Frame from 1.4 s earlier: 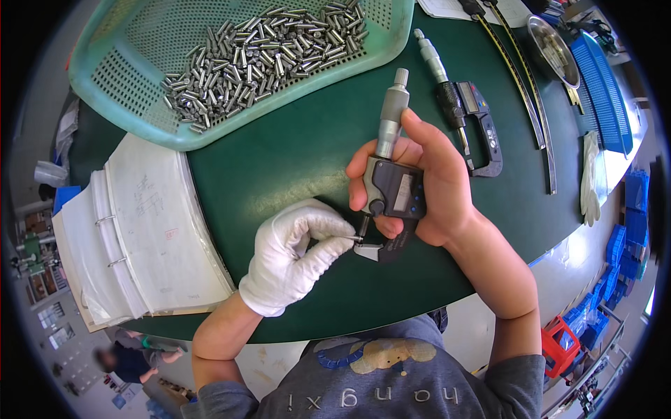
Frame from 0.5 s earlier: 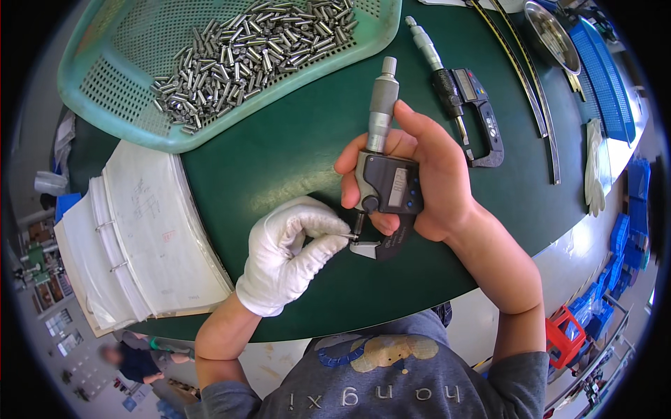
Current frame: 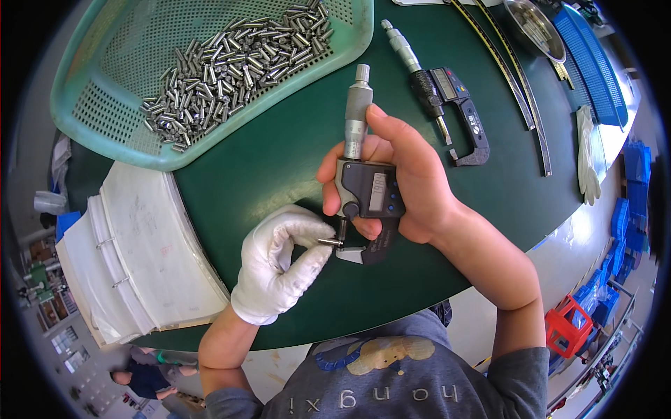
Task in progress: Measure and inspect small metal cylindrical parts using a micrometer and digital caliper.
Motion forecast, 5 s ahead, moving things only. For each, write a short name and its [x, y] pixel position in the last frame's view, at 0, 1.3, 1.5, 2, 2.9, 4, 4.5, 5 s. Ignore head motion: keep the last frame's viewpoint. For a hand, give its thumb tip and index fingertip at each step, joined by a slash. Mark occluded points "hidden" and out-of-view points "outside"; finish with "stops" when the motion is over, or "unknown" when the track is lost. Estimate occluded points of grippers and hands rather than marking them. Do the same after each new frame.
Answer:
small steel pin: hidden hidden hidden hidden hidden [310, 229] [326, 244] [332, 243]
left hand: [328, 251]/[325, 237] [332, 251]/[327, 238] [329, 248]/[324, 236] [166, 94]/[158, 83] [266, 44]/[260, 39] [306, 225]/[310, 216] [316, 242]/[311, 235] [324, 246]/[317, 237]

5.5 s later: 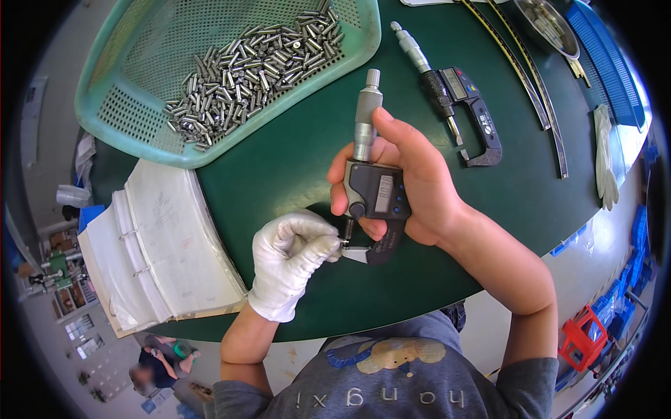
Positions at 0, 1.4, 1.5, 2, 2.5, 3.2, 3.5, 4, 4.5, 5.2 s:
grey digital micrometer: [372, 185] [370, 186] [371, 186] [373, 186] [380, 189] [398, 189] [407, 185] [399, 186] [394, 185] [370, 195]
small steel pin: [344, 242] [343, 242] [344, 242] [340, 241] [343, 242] [351, 251] [356, 249] [351, 252] [351, 251] [339, 252]
left hand: [338, 243]/[330, 236] [335, 247]/[331, 237] [336, 247]/[333, 236] [334, 245]/[333, 232] [334, 247]/[335, 233] [349, 260]/[349, 248] [351, 258]/[353, 245] [349, 261]/[348, 250] [348, 260]/[348, 249] [335, 255]/[336, 246]
right hand: [385, 106]/[337, 179] [383, 114]/[334, 178] [380, 114]/[336, 178] [378, 108]/[337, 184] [405, 104]/[345, 187] [440, 100]/[371, 186] [447, 97]/[373, 178] [431, 106]/[367, 176] [427, 104]/[361, 173] [396, 112]/[335, 186]

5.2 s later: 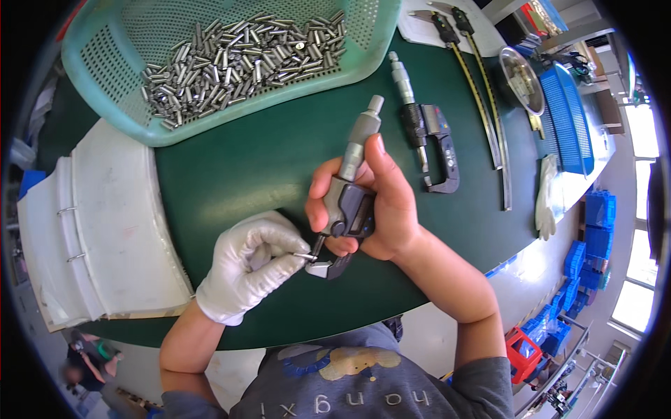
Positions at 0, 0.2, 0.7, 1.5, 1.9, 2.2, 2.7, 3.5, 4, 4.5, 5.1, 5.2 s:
grey digital micrometer: [347, 203] [348, 200] [348, 201] [348, 200] [348, 200] [351, 200] [350, 199] [349, 200] [344, 197] [337, 196] [326, 200] [326, 200]
left hand: [300, 260]/[302, 250] [299, 259]/[300, 249] [297, 260]/[296, 250] [295, 253]/[287, 244] [298, 250]/[286, 244] [296, 250]/[285, 243] [294, 248]/[282, 242] [298, 248]/[285, 242] [290, 238]/[282, 233] [186, 37]/[180, 30] [291, 54]/[291, 48] [293, 52]/[293, 46]
right hand: [384, 132]/[315, 189] [382, 133]/[319, 186] [375, 129]/[319, 192] [376, 138]/[316, 187] [381, 137]/[319, 184] [384, 133]/[321, 188] [386, 128]/[316, 187] [386, 127]/[318, 185] [376, 136]/[311, 178] [373, 134]/[311, 177] [355, 138]/[295, 183] [356, 138]/[295, 183]

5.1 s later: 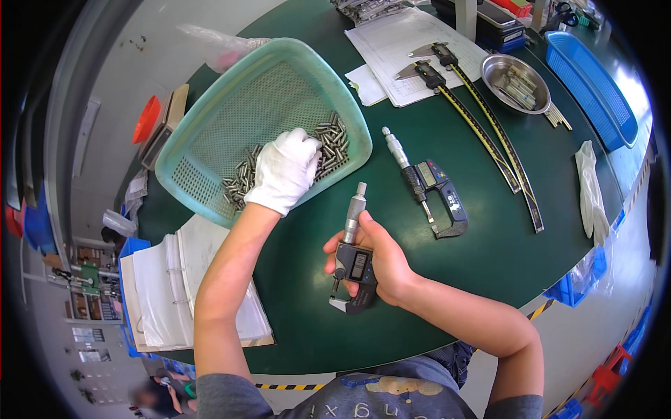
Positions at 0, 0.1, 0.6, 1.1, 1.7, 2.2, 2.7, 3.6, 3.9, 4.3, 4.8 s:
grey digital micrometer: [352, 260] [353, 260] [352, 260] [355, 259] [347, 261] [363, 249] [361, 252] [357, 249] [376, 255] [384, 243] [381, 249]
small steel pin: hidden hidden hidden hidden [325, 272] [342, 287] [345, 292] [346, 288] [362, 283] [361, 282] [347, 284]
left hand: [316, 155]/[315, 150] [317, 153]/[316, 148] [318, 141]/[329, 132] [308, 158]/[308, 153] [328, 278]/[321, 272] [339, 291]/[337, 286] [342, 296]/[340, 289] [344, 293]/[343, 287] [357, 288]/[359, 281] [354, 286]/[357, 277] [337, 283]/[341, 274]
right hand: [366, 211]/[330, 251] [366, 211]/[329, 251] [362, 212]/[327, 251] [357, 217]/[331, 250] [333, 264]/[336, 257] [384, 195]/[348, 239] [380, 201]/[345, 247] [373, 195]/[344, 244] [397, 189]/[368, 231] [401, 184]/[374, 225] [400, 189]/[370, 225]

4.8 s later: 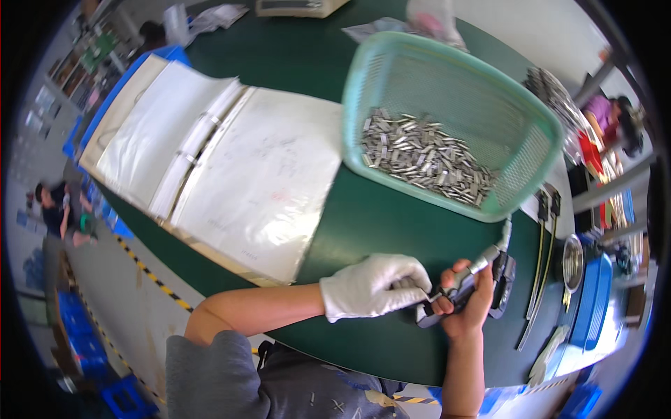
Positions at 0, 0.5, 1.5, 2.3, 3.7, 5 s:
grey digital micrometer: [458, 290] [449, 286] [443, 276] [459, 276] [467, 274] [467, 274]
left hand: [423, 294]/[424, 287] [424, 124]/[429, 112] [448, 187]/[444, 182] [429, 271]/[436, 270] [430, 282]/[424, 286] [426, 284]/[421, 283]
right hand: [492, 262]/[461, 267] [482, 259]/[442, 265] [439, 259]/[439, 258] [452, 272]/[471, 267] [442, 287]/[445, 273] [442, 288]/[446, 281]

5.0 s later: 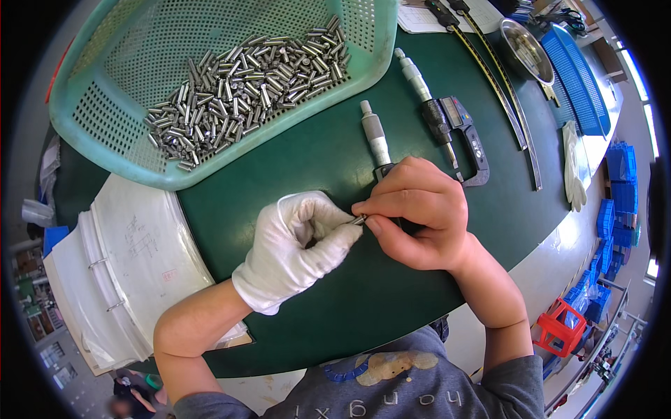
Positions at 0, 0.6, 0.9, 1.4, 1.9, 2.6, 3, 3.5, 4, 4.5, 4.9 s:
small steel pin: [359, 220] [353, 212] [340, 200] [369, 213] [360, 213] [345, 213] [345, 212] [343, 215] [337, 225] stops
digital caliper with black and yellow scale: [448, 20] [448, 20] [448, 20] [449, 26] [494, 67] [419, 170] [413, 170] [412, 173] [410, 183] stops
left hand: [353, 230]/[345, 235] [349, 221]/[346, 218] [328, 205]/[332, 201] [353, 215]/[359, 213] [320, 188]/[332, 185] [327, 218]/[344, 211] [317, 219]/[347, 206] [319, 221]/[349, 210] [316, 214]/[347, 202] [321, 230]/[340, 226] [318, 224]/[343, 215]
right hand: [377, 217]/[373, 210] [379, 210]/[368, 201] [412, 137]/[421, 132] [440, 32]/[464, 33] [480, 115]/[514, 63] [430, 194]/[437, 143] [422, 196]/[435, 159] [421, 197]/[438, 164] [422, 203]/[453, 178] [416, 206]/[439, 172] [414, 213]/[453, 181]

